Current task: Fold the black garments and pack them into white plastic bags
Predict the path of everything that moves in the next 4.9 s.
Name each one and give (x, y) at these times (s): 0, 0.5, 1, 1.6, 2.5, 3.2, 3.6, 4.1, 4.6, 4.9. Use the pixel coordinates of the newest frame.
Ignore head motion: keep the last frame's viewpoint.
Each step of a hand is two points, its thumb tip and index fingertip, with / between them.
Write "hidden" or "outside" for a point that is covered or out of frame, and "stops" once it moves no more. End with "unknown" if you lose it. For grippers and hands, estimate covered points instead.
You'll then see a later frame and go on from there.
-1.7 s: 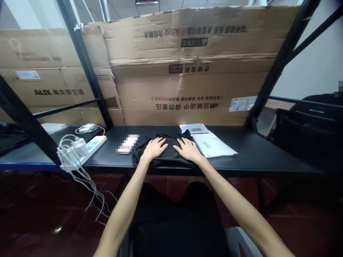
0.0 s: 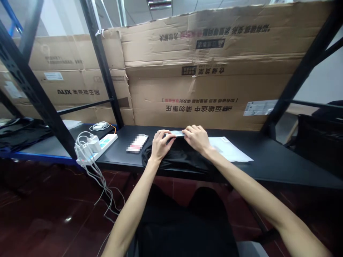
black garment: hidden hidden hidden hidden hidden hidden (182, 146) (178, 151) (169, 152) (171, 152)
white plastic bag: (178, 133) (184, 141) (185, 144) (180, 144) (194, 141) (191, 143) (188, 144) (189, 148) stops
left hand: (174, 138)/(175, 136) (175, 142)/(177, 142) (183, 146)/(182, 146) (184, 150)/(184, 150) (175, 140)/(175, 141) (180, 146)/(182, 145) (180, 148)/(181, 144) (176, 150)/(181, 145) (177, 145)/(180, 143) (174, 144)/(181, 142)
right hand: (186, 134)/(183, 133) (197, 146)/(193, 141) (190, 148)/(189, 147) (189, 150)/(189, 152) (212, 138)/(215, 142) (202, 144)/(204, 146) (197, 148)/(198, 149) (187, 157)/(187, 159) (200, 143)/(198, 141) (195, 146)/(192, 144)

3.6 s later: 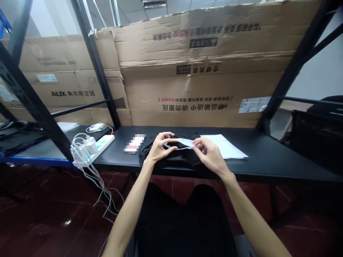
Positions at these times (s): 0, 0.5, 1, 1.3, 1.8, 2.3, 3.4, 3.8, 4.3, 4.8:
black garment: (178, 145) (174, 150) (166, 151) (168, 151) (174, 146) (174, 140) (178, 138) (176, 136) (184, 143) (184, 145)
white plastic bag: (183, 143) (185, 146) (183, 149) (183, 148) (208, 140) (220, 146) (214, 153) stops
left hand: (177, 147)/(177, 143) (173, 148)/(178, 144) (173, 143)/(176, 142) (171, 143)/(178, 141) (166, 143)/(176, 138) (164, 143)/(172, 136) (171, 147)/(174, 134) (176, 139)/(175, 133) (173, 136)/(170, 135) (172, 139)/(167, 135)
right hand: (193, 146)/(194, 147) (183, 156)/(183, 158) (196, 141)/(194, 140) (191, 144)/(189, 142) (217, 136)/(218, 134) (230, 139)/(233, 135) (179, 137)/(179, 135) (177, 135)/(178, 133) (198, 140)/(198, 135) (197, 145)/(198, 139)

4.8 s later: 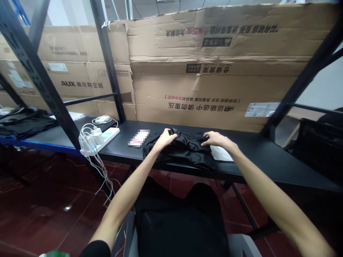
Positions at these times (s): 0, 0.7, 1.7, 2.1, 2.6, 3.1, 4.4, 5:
black garment: (188, 143) (188, 146) (182, 145) (181, 146) (179, 147) (185, 147) (185, 146) (178, 144)
left hand: (177, 136)/(172, 132) (185, 144)/(181, 137) (161, 134)/(163, 132) (154, 134)/(157, 133) (147, 151)/(153, 153) (170, 144)/(174, 142) (175, 128)/(176, 125) (167, 144)/(167, 138)
right hand: (200, 144)/(202, 139) (203, 145)/(202, 140) (206, 142)/(204, 139) (211, 146)/(212, 146) (210, 163)/(210, 163) (205, 151)/(205, 151) (196, 129)/(197, 127) (187, 146)/(191, 139)

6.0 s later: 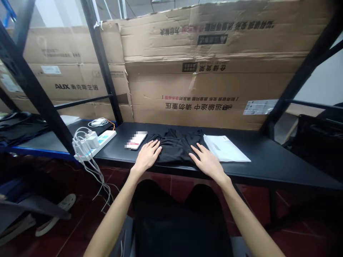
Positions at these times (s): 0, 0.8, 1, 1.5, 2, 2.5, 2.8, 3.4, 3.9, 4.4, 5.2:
black garment: (175, 146) (175, 146) (175, 146) (175, 146) (175, 146) (175, 146) (175, 146) (175, 146) (182, 146) (183, 143) (185, 148)
left hand: (160, 148)/(161, 142) (160, 148)/(160, 143) (160, 147)/(161, 142) (160, 147)/(160, 142) (160, 147)/(161, 142) (160, 147)/(161, 142) (160, 147)/(161, 142) (160, 147)/(160, 141) (171, 130)/(172, 127) (169, 131)/(171, 130) (167, 140)/(169, 140)
right hand: (191, 154)/(192, 146) (191, 154)/(192, 146) (191, 153)/(192, 146) (191, 153)/(192, 146) (191, 154)/(192, 146) (191, 153)/(192, 146) (191, 153)/(192, 146) (191, 153)/(191, 146) (196, 133)/(195, 130) (201, 132)/(199, 131) (206, 147)/(203, 147)

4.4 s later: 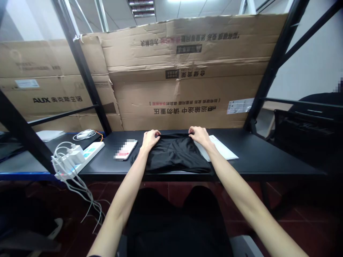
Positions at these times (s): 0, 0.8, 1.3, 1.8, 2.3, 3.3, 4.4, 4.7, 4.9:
black garment: (174, 148) (175, 153) (174, 153) (170, 154) (169, 154) (168, 150) stops
left hand: (159, 137)/(161, 136) (157, 146)/(159, 146) (154, 152)/(156, 151) (143, 166)/(144, 164) (138, 156)/(139, 158) (143, 141)/(143, 143) (143, 142)/(142, 142) (143, 142)/(141, 142) (146, 141)/(145, 142)
right hand: (191, 135)/(189, 134) (196, 149)/(193, 149) (196, 152)/(194, 152) (202, 164)/(202, 162) (203, 156)/(203, 157) (193, 139)/(192, 140) (151, 156)/(160, 145) stops

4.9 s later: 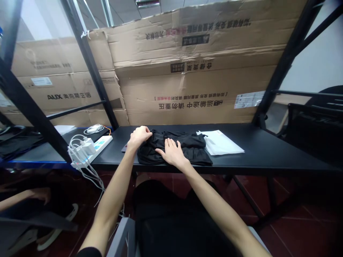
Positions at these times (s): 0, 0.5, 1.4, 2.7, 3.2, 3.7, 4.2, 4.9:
black garment: (174, 143) (182, 143) (181, 142) (181, 142) (181, 142) (175, 140) (184, 143) (181, 145)
white plastic bag: (221, 143) (221, 143) (221, 143) (221, 143) (221, 143) (221, 143) (221, 143) (214, 139)
left hand: (151, 135)/(150, 136) (172, 132)/(174, 132) (130, 136)/(134, 142) (176, 141)/(175, 133) (172, 139)/(164, 139) (163, 133)/(160, 129) (184, 144)/(183, 135) (190, 145)/(186, 138)
right hand: (156, 149)/(166, 139) (157, 148)/(165, 140) (156, 149)/(165, 149) (173, 147)/(176, 139) (172, 148)/(176, 141) (170, 150)/(172, 141) (188, 148)/(185, 142) (213, 141)/(210, 143)

